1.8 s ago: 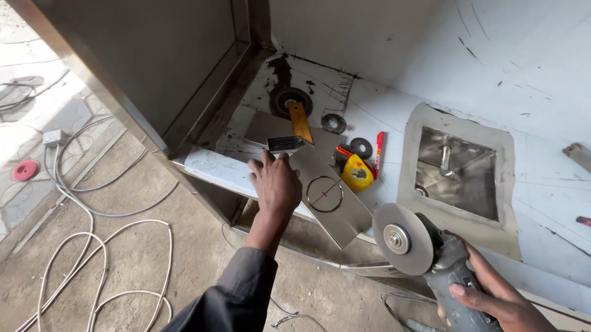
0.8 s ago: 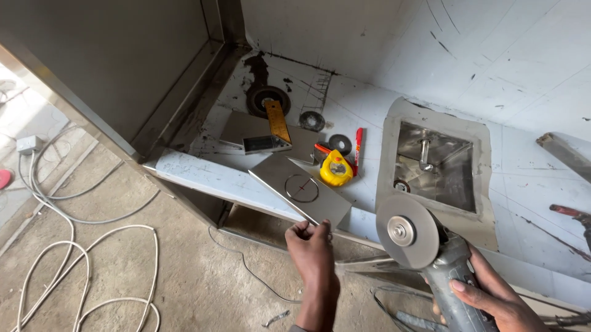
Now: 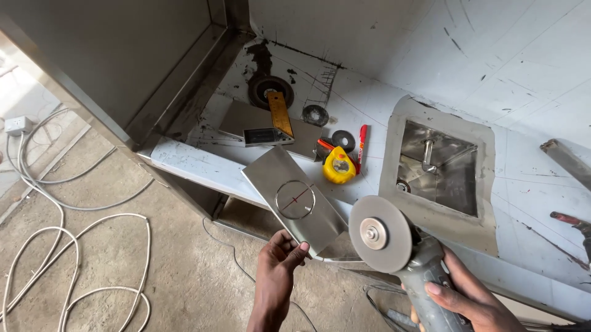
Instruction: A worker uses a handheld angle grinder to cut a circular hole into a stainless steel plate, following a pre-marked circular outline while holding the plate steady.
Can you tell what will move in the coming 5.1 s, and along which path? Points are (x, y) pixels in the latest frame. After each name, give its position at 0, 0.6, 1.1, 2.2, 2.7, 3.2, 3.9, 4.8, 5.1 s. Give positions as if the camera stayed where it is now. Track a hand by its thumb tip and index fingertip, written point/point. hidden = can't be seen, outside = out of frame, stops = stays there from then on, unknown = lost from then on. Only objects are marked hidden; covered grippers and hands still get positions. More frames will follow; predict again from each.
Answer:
steel plate with marked circle: (295, 198) (289, 213) (288, 215) stops
angle grinder: (420, 265) (366, 262) (355, 266) (344, 244) (361, 235) (365, 228) hidden (364, 216) (365, 206)
left hand: (308, 243)/(301, 247) (279, 253)/(282, 256) (278, 256)/(281, 253) (273, 256)/(276, 258) (274, 255)/(277, 257) (270, 254)/(279, 252) (275, 253)/(271, 261) (274, 256)/(280, 255) (270, 254)/(276, 255)
right hand: (432, 280)/(419, 231) (364, 277)/(366, 230) (352, 283)/(360, 236) (300, 284)/(323, 201) (353, 243)/(385, 209) (355, 240)/(386, 199) unknown

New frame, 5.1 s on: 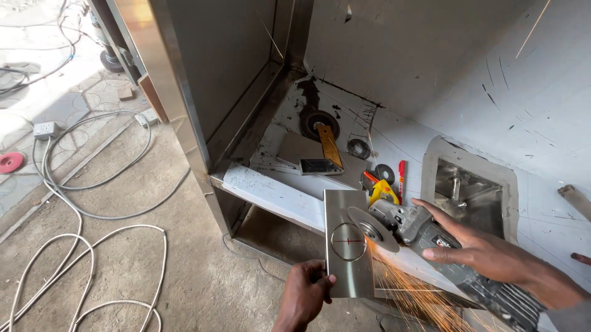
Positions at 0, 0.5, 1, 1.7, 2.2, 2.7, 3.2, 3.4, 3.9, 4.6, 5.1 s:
steel plate with marked circle: (348, 243) (343, 245) (349, 239) (349, 240) (349, 242) (350, 248) (348, 236) (350, 237) (363, 232) stops
angle grinder: (431, 238) (431, 285) (427, 280) (433, 265) (437, 250) (440, 242) (471, 293) (473, 298) (444, 288) (446, 275) (455, 256)
left hand: (335, 277)/(341, 278) (312, 272)/(323, 246) (311, 260)/(323, 249) (312, 260)/(314, 260) (314, 260)/(313, 259) (313, 256)/(322, 242) (322, 251)/(303, 238) (327, 261)/(324, 249) (331, 246)/(335, 247) (331, 249)/(336, 251) (330, 249)/(326, 263)
right hand: (426, 249)/(422, 199) (443, 292)/(437, 260) (440, 299)/(440, 259) (436, 286)/(436, 230) (438, 264)/(431, 214) (444, 262)/(428, 199) (487, 309)/(475, 265) (489, 315)/(475, 273) (459, 305)/(442, 267) (452, 287)/(451, 248) (456, 266)/(451, 217)

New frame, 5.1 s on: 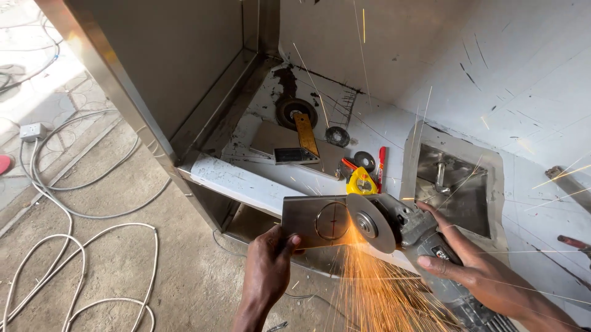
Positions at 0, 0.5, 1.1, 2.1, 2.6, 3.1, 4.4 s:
steel plate with marked circle: (331, 220) (332, 221) (322, 210) (338, 212) stops
angle grinder: (423, 240) (425, 218) (435, 283) (415, 273) (417, 259) (429, 242) (407, 268)
left hand: (297, 237)/(293, 252) (298, 235)/(292, 250) (302, 189)/(298, 170) (315, 192)/(316, 185) (318, 189)/(311, 166) (319, 188)/(311, 162) (314, 195)/(315, 181)
right hand: (421, 250)/(421, 201) (427, 234)/(412, 174) (420, 287)/(420, 244) (402, 275)/(406, 237) (422, 270)/(429, 233) (427, 254)/(432, 201) (403, 286)/(417, 241)

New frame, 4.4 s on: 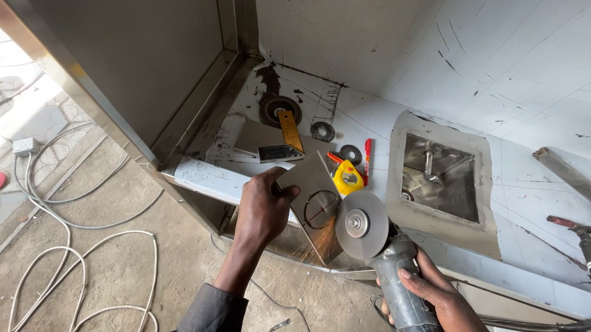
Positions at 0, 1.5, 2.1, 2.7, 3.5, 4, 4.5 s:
steel plate with marked circle: (320, 207) (313, 210) (315, 218) (318, 224) stops
angle grinder: (392, 258) (438, 267) (414, 280) (385, 281) (397, 254) (409, 232) (391, 277)
left hand: (296, 191)/(298, 178) (315, 180)/(313, 155) (291, 241)/(291, 234) (288, 246)/(286, 249) (284, 247)/(282, 248) (282, 245)/(280, 247) (288, 247)/(290, 245)
right hand: (388, 276)/(403, 231) (451, 288)/(434, 247) (423, 294)/(408, 259) (387, 294)/(373, 277) (397, 263)/(406, 226) (405, 248)/(399, 189) (404, 290)/(394, 262)

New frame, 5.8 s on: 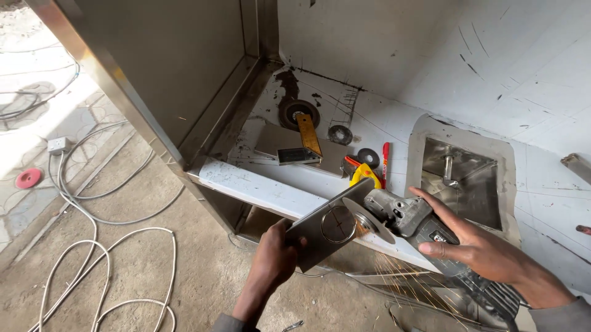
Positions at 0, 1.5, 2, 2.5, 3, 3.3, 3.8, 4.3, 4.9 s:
angle grinder: (425, 229) (400, 270) (412, 252) (424, 237) (425, 251) (402, 282) (398, 276) (413, 259) (425, 230)
left hand: (299, 242)/(301, 239) (296, 203)/(292, 209) (298, 199)/(295, 210) (300, 198)/(299, 208) (294, 205)/(300, 209) (296, 204)/(299, 207) (299, 203)/(303, 204) (299, 202)/(300, 211) (302, 200)/(303, 206)
right hand: (423, 245)/(416, 187) (405, 280)/(393, 263) (414, 262)/(421, 221) (420, 249)/(416, 194) (428, 264)/(424, 216) (394, 306)/(399, 256) (390, 297)/(398, 251) (415, 269)/(420, 229) (423, 247)/(413, 186)

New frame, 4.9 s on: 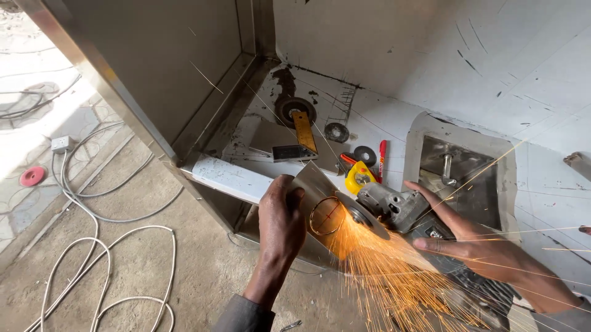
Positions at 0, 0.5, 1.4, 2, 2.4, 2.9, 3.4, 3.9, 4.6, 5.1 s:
steel plate with marked circle: (326, 215) (333, 203) (316, 211) (317, 214) stops
angle grinder: (420, 226) (433, 255) (399, 275) (383, 266) (390, 256) (399, 242) (401, 229) (401, 218) (387, 267) (390, 257)
left hand: (296, 194)/(297, 200) (310, 173)/(305, 162) (299, 248)/(302, 242) (295, 252)/(295, 253) (292, 255)/(292, 257) (291, 253)/(296, 255) (291, 253)/(295, 254) (288, 254)/(292, 257) (296, 257)/(299, 257) (294, 257)/(293, 261)
right hand: (417, 242)/(409, 181) (444, 271)/(429, 233) (418, 280)/(411, 250) (388, 268)/(397, 239) (386, 264)/(400, 230) (390, 254)/(400, 205) (396, 245)/(393, 188) (398, 239)/(390, 176) (385, 284)/(391, 243) (387, 268)/(400, 230)

